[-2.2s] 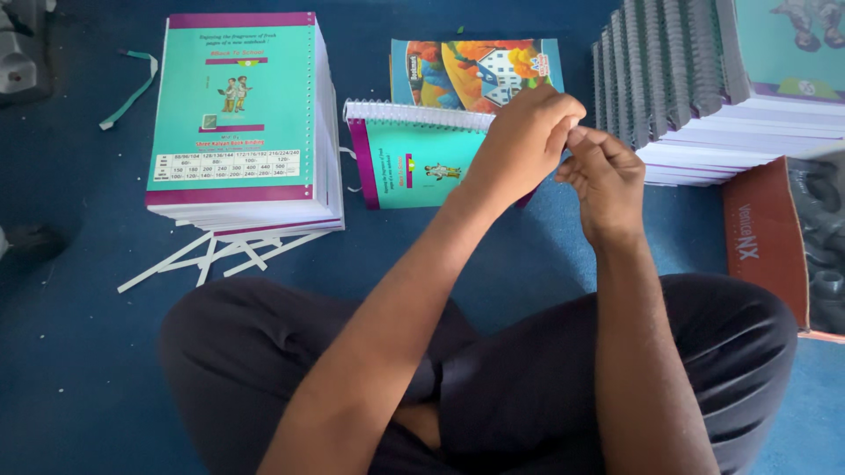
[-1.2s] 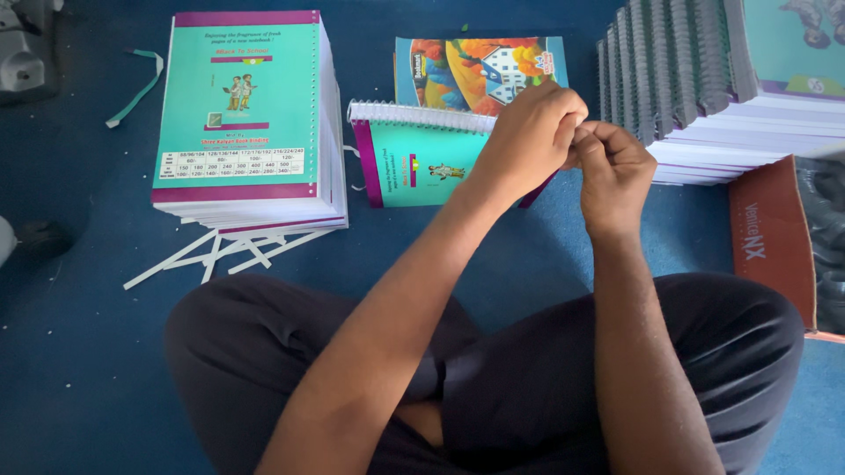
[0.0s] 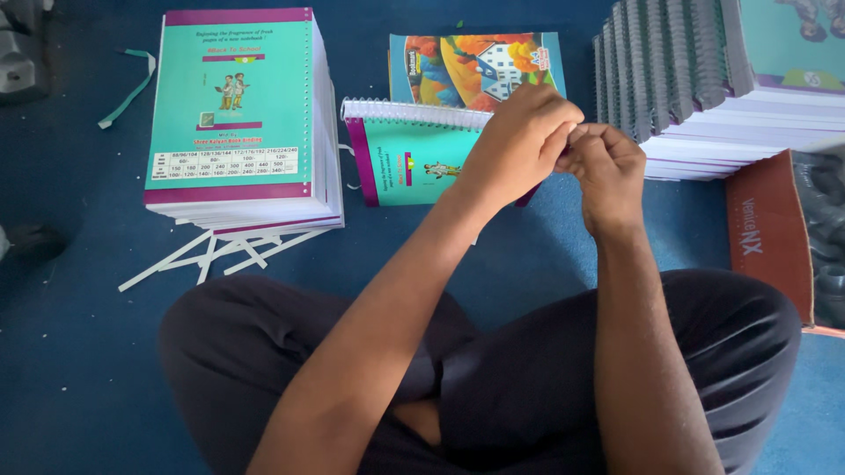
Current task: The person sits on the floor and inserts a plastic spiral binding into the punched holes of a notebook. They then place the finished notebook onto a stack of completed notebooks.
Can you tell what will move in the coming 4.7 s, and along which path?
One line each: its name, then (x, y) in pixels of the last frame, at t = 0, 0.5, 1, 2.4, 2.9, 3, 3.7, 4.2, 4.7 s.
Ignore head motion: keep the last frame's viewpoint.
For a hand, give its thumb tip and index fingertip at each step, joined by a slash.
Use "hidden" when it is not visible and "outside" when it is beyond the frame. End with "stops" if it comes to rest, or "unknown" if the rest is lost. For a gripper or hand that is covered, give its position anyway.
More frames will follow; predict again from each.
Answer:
teal spiral-bound notebook: (450, 154) (452, 155) (451, 153) (453, 159) (465, 160) (462, 161) (474, 158) (477, 163) (473, 166)
left hand: (572, 124)/(572, 124) (562, 151)/(563, 147) (557, 146)/(569, 124) (535, 143)/(563, 87) (373, 134)/(374, 113) (387, 150)/(377, 119) (405, 146)/(389, 126) (408, 161)/(398, 136) (396, 168)/(399, 146)
right hand: (581, 130)/(569, 136) (588, 131)/(577, 136) (586, 124)/(573, 134) (548, 158)/(551, 137) (546, 157)/(551, 131) (548, 156)/(553, 128) (566, 156)/(570, 134) (555, 173)/(559, 144) (496, 166)/(493, 100)

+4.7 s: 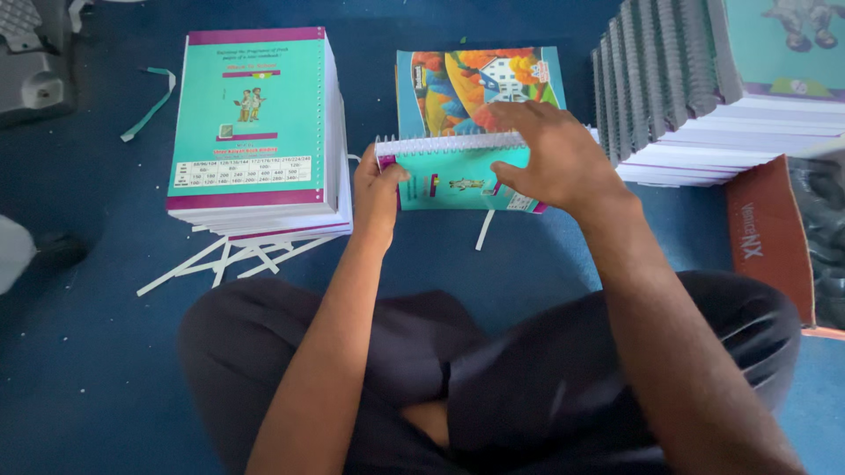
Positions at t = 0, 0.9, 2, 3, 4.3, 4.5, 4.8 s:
teal spiral-bound notebook: (478, 170) (494, 169) (486, 156) (504, 170) (478, 161) stops
left hand: (404, 173)/(406, 152) (513, 107)/(449, 137) (486, 140)/(499, 111) (451, 172)/(445, 141) (576, 146)/(573, 114) (586, 151)/(580, 117) (589, 149)/(581, 126)
right hand: (500, 169)/(497, 106) (497, 164)/(506, 139) (551, 147)/(561, 82) (563, 172)/(561, 149) stops

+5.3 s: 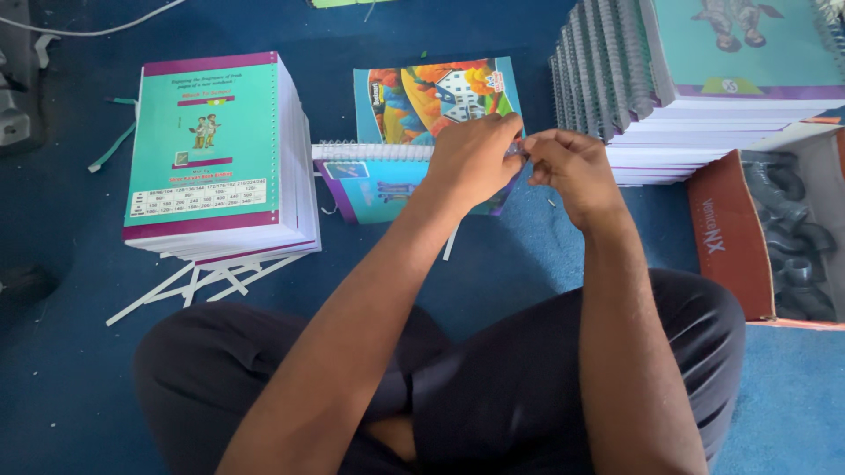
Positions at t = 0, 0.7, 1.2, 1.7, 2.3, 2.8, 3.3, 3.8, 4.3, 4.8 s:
left hand: (518, 156)/(509, 137) (518, 153)/(520, 136) (516, 156)/(520, 137) (519, 118)/(508, 137) (518, 124)/(520, 126) (520, 131)/(524, 129) (519, 118)/(517, 121) (518, 117)/(514, 121) (520, 114)/(515, 115) (515, 126)/(524, 111)
right hand: (535, 144)/(526, 148) (535, 146)/(525, 144) (535, 145)/(525, 146) (535, 143)/(529, 149) (530, 142)/(522, 149) (532, 137)/(529, 154) (527, 130)/(520, 129) (528, 131)/(519, 133) (530, 134)/(518, 131) (533, 134)/(522, 141)

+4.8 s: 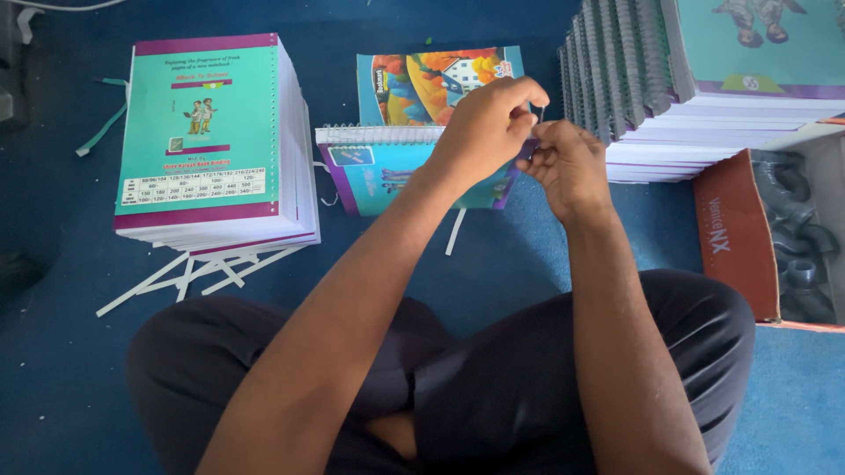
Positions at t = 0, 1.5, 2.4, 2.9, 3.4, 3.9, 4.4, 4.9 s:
left hand: (531, 117)/(541, 101) (519, 142)/(533, 125) (519, 137)/(523, 119) (521, 142)/(523, 120) (507, 148)/(512, 87) (354, 157)/(340, 132) (355, 162)/(347, 146) (372, 175)/(349, 140)
right hand: (548, 126)/(536, 133) (554, 119)/(548, 125) (549, 119)/(550, 128) (545, 120)/(539, 127) (512, 159)/(518, 110) (497, 150)/(507, 135) (511, 146)/(519, 130) (515, 167)/(524, 121)

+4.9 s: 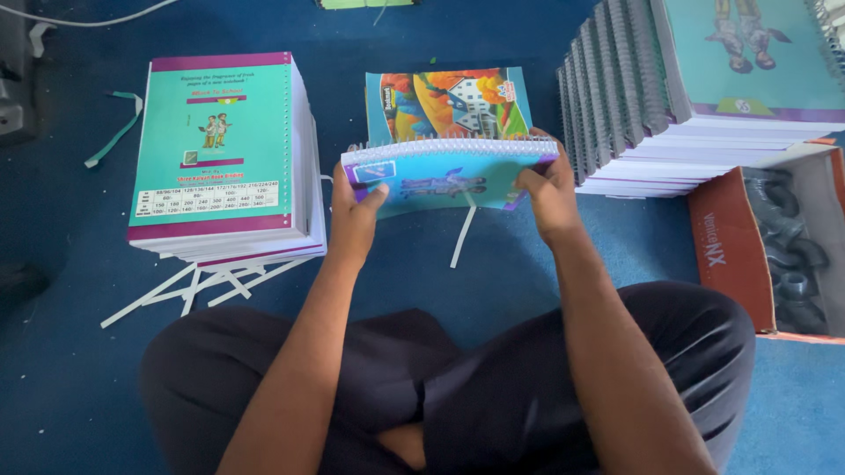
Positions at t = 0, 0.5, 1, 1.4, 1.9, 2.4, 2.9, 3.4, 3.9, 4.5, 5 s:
teal spiral-bound notebook: (449, 175) (449, 175) (448, 175) (448, 173) (451, 172) (453, 178) (492, 100) (579, 51) (760, 22) (753, 37) (739, 34)
left hand: (384, 186)/(361, 152) (381, 182)/(369, 162) (379, 189)/(367, 164) (360, 164)/(335, 120) (457, 170)/(461, 139) (457, 166)/(459, 138) (467, 87)/(461, 73) (536, 31)/(525, 36) outside (704, 21)/(687, 20) (697, 24)/(669, 27)
right hand: (522, 179)/(530, 135) (500, 172)/(510, 153) (503, 180)/(513, 155) (505, 178)/(512, 155) (509, 180)/(515, 159) (509, 177)/(542, 143) (540, 172)/(522, 140) (678, 93)/(657, 64) outside (840, 44)/outside (840, 35)/outside

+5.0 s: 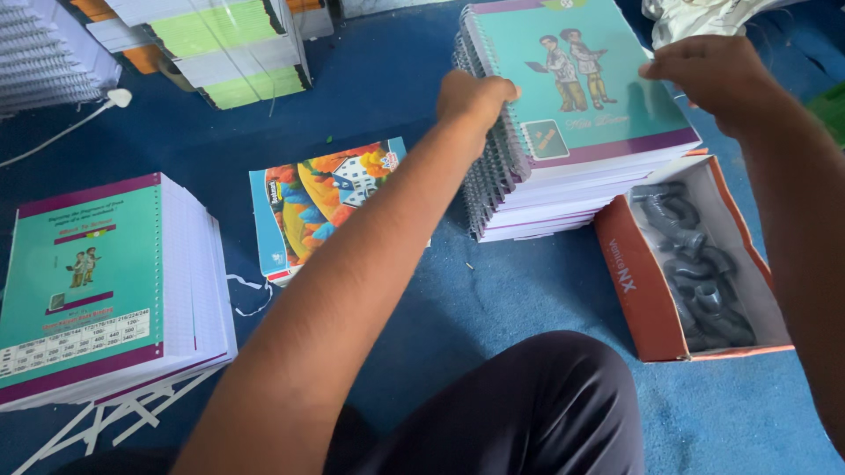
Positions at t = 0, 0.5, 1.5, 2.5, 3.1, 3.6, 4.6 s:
left hand: (514, 89)/(498, 92) (512, 92)/(477, 81) (412, 112)/(421, 121) (270, 289)/(273, 280) (237, 283)/(241, 274) (132, 269)/(113, 271) (147, 280)/(110, 254)
right hand: (646, 77)/(658, 57) (641, 80)/(649, 65) (576, 51)/(600, 23) (312, 269)/(320, 225) (333, 282)/(335, 235) stops

